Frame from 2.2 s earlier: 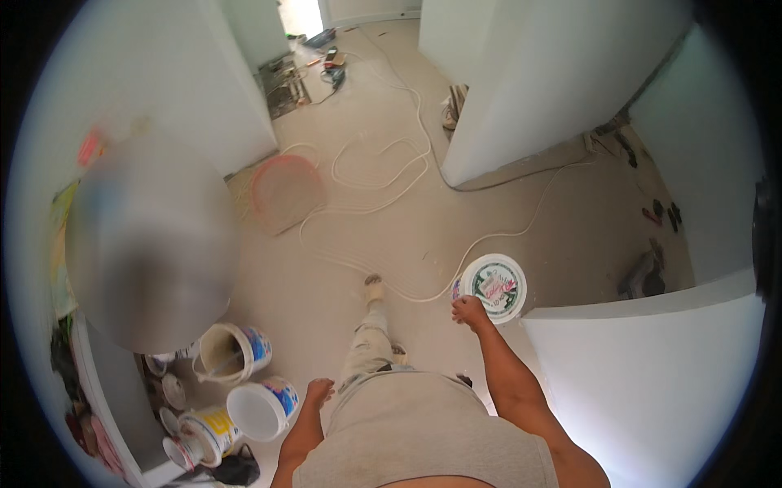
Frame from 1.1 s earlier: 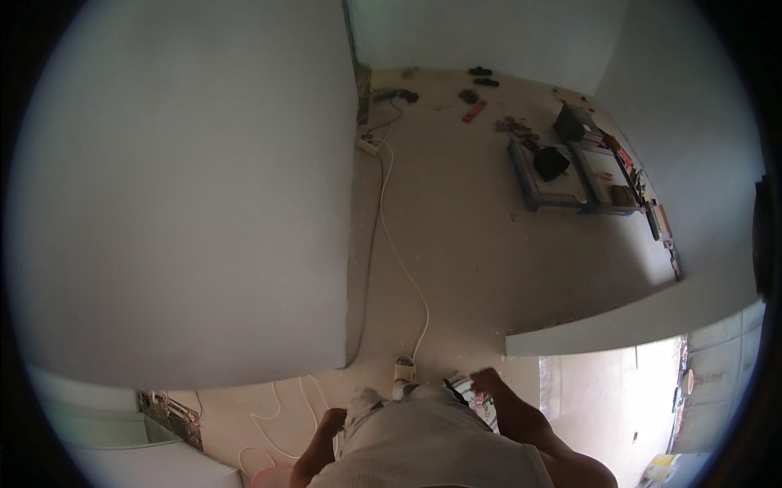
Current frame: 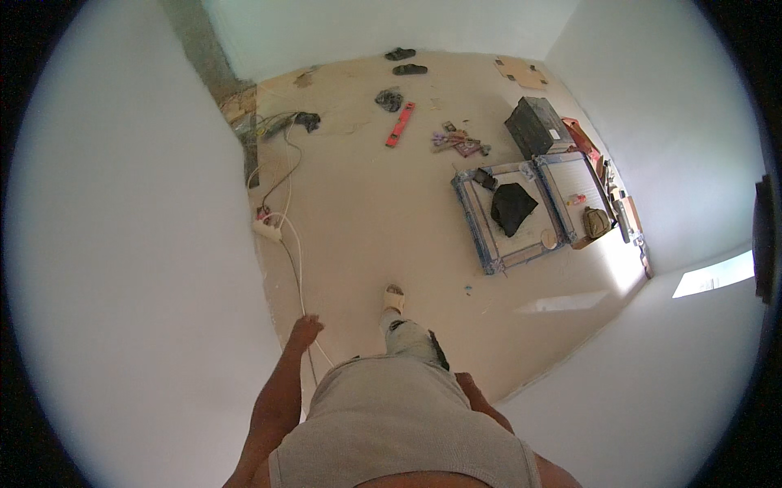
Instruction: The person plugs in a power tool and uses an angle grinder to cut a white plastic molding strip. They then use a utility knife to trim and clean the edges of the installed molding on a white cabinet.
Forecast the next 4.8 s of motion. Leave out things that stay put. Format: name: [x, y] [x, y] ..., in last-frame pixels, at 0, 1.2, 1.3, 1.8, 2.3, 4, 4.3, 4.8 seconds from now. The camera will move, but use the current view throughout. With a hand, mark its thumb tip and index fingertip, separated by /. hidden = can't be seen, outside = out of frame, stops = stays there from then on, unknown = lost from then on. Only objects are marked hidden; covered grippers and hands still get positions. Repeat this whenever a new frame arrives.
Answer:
left hand: [321, 331]/[320, 328] [313, 180]/[314, 181] [322, 191]/[323, 191] [331, 186]/[325, 183] [314, 175]/[315, 188] [283, 243]/[277, 252] stops
right hand: [443, 387]/[447, 380] [451, 178]/[451, 182] [447, 147]/[447, 151] [406, 102]/[409, 104] [339, 92]/[343, 93] [280, 225]/[277, 228] [283, 225]/[277, 232] [275, 226]/[269, 234]

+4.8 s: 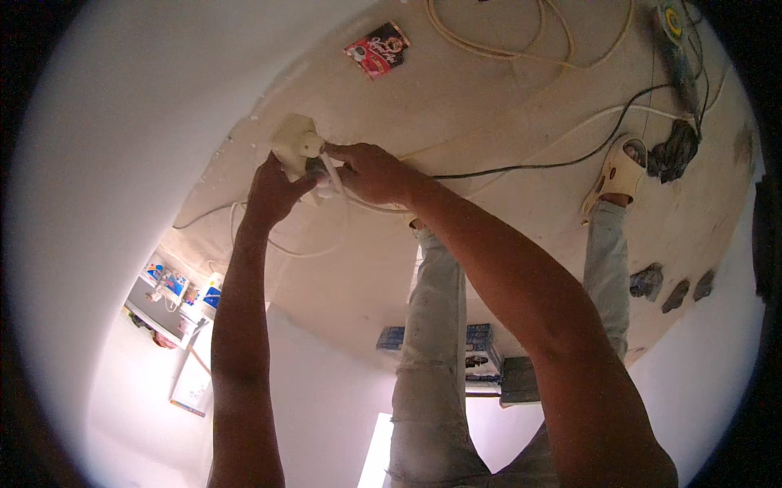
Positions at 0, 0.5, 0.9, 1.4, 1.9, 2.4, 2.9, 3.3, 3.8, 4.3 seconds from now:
angle grinder with yellow disc: [678, 51] [678, 51] [678, 51] [679, 60] [683, 156] [655, 397] [352, 325] [147, 364] [147, 376] [130, 349]
long cream power strip: [296, 144] [269, 104] [320, 91] [324, 112] [324, 112] [324, 112] [324, 112] hidden hidden hidden
left hand: [316, 175]/[297, 152] [280, 124]/[271, 108] [367, 139]/[349, 120] [522, 289]/[525, 304] [421, 370]/[415, 349] [336, 412]/[339, 402] [305, 469]/[304, 460] [279, 449]/[279, 439] [207, 414]/[206, 406] [172, 401]/[171, 395]
right hand: [324, 180]/[311, 148] [549, 137]/[548, 128] [644, 132]/[647, 118] [651, 80]/[668, 64] [660, 181]/[659, 167] [659, 352]/[671, 326] [392, 349]/[417, 305] [160, 373]/[153, 355] [150, 381]/[150, 369] [134, 350]/[134, 340]

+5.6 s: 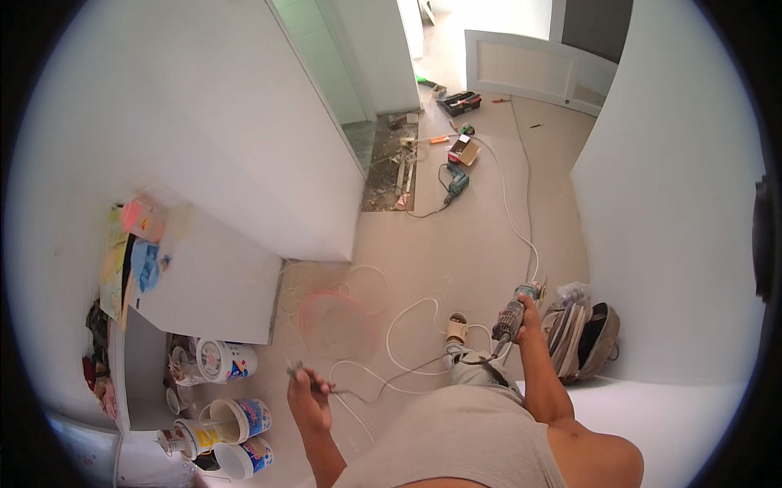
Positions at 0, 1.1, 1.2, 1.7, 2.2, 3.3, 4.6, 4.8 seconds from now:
angle grinder with yellow disc: [516, 314] [564, 217] [562, 199] [532, 151] [508, 149] stops
left hand: [293, 376]/[305, 373] [415, 93]/[427, 104] [423, 92]/[436, 103] [428, 135]/[439, 145] [450, 153]/[452, 163] [434, 159]/[432, 163] [402, 146]/[400, 154] [401, 147]/[401, 155]
right hand: [519, 293]/[508, 301] [568, 219]/[563, 230] [564, 202]/[560, 214] [526, 160]/[528, 168] [502, 159]/[510, 166] [442, 151]/[442, 158] [403, 150]/[405, 149] [404, 149]/[405, 150]

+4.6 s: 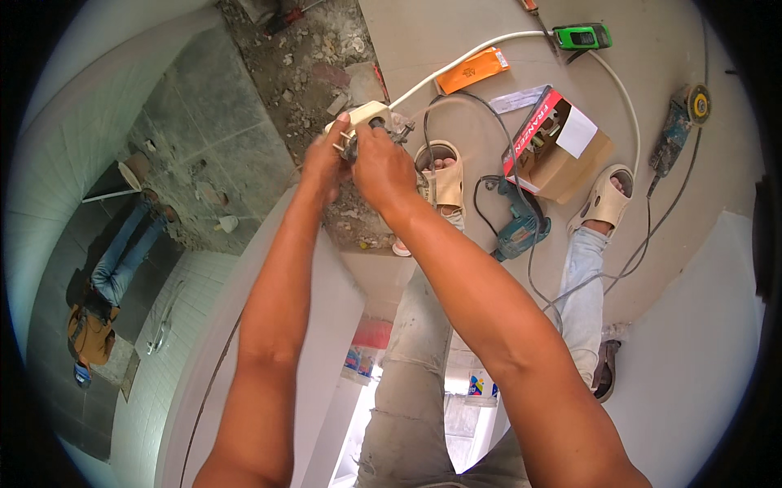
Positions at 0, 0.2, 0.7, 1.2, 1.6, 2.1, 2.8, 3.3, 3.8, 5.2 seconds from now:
short cream extension socket with white cable: [359, 121] [364, 124] [382, 129] [335, 114] [344, 137] [350, 146] [327, 108] [332, 84] stops
cream plug with thin cord: [341, 139] [341, 141] [357, 140] [376, 178] [465, 162] [465, 162] [465, 162] [465, 162] [465, 162] hidden
left hand: [345, 116]/[353, 131] [343, 118]/[358, 130] [366, 115]/[373, 128] [320, 100]/[330, 124] [324, 118]/[337, 140] [330, 130]/[341, 144] [310, 116]/[307, 123] [360, 197]/[347, 189] [627, 391]/[613, 344] unknown
right hand: [358, 161]/[362, 138] [360, 161]/[364, 144] [376, 160]/[381, 145] [396, 208]/[404, 181] [366, 179]/[378, 161] [347, 164]/[358, 174] [360, 170]/[369, 169] [643, 121]/[661, 131] [734, 292]/[724, 269] unknown

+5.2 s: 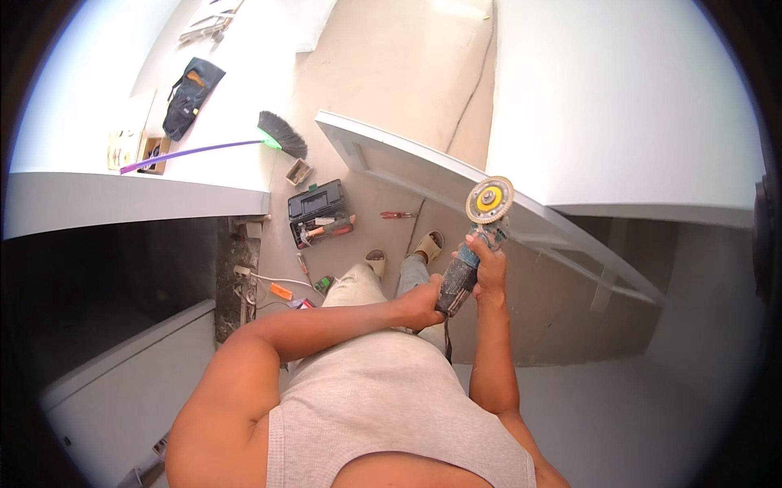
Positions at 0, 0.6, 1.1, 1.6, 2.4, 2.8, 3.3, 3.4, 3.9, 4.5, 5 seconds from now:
angle grinder with yellow disc: [469, 254] [461, 256] [455, 248] [452, 248] [450, 249] [451, 247] [449, 245] [449, 245] [449, 244] [450, 243] [426, 226]
left hand: [442, 318]/[439, 288] [462, 310]/[449, 283] [367, 174]/[370, 145] [368, 172]/[372, 151] [367, 174]/[371, 153] [364, 162]/[370, 152] [364, 161]/[369, 152] [364, 161]/[370, 152] [364, 162]/[370, 152] [362, 161]/[368, 151] [367, 168]/[371, 148]
right hand: [469, 239]/[472, 238] [459, 242]/[465, 236] [452, 238]/[462, 236] [450, 236]/[460, 236] [447, 237]/[456, 238] [447, 236]/[457, 236] [445, 236]/[456, 236] [445, 236]/[456, 236] [445, 235]/[454, 235] [446, 233]/[457, 233] [424, 218]/[435, 218]

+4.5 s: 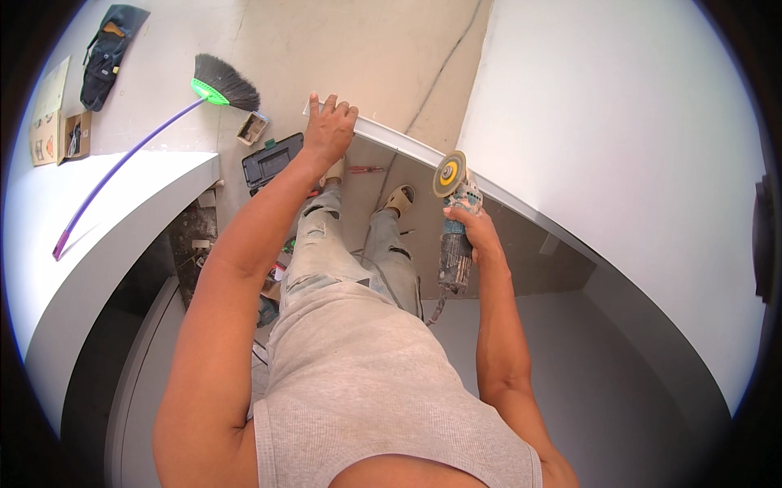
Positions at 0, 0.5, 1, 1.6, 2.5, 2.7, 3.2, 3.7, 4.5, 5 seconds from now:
angle grinder with yellow disc: [457, 226] [440, 215] [431, 214] [430, 214] [430, 214] [430, 213] [451, 222] [464, 252] [501, 325] [538, 313]
left hand: [346, 123]/[351, 110] [350, 130]/[356, 106] [353, 126]/[358, 107] [352, 124]/[358, 107] [354, 125]/[359, 107] [353, 120]/[358, 108] [344, 118]/[348, 99] [325, 110]/[329, 77] [390, 155]/[400, 126] [386, 200]/[386, 179]
right hand: [449, 210]/[454, 205] [431, 200]/[437, 194] [419, 198]/[426, 192] [419, 198]/[426, 194] [419, 196]/[428, 195] [418, 196]/[427, 194] [444, 202]/[446, 201] [471, 245]/[462, 243] [510, 331]/[507, 319] [548, 317]/[545, 309]

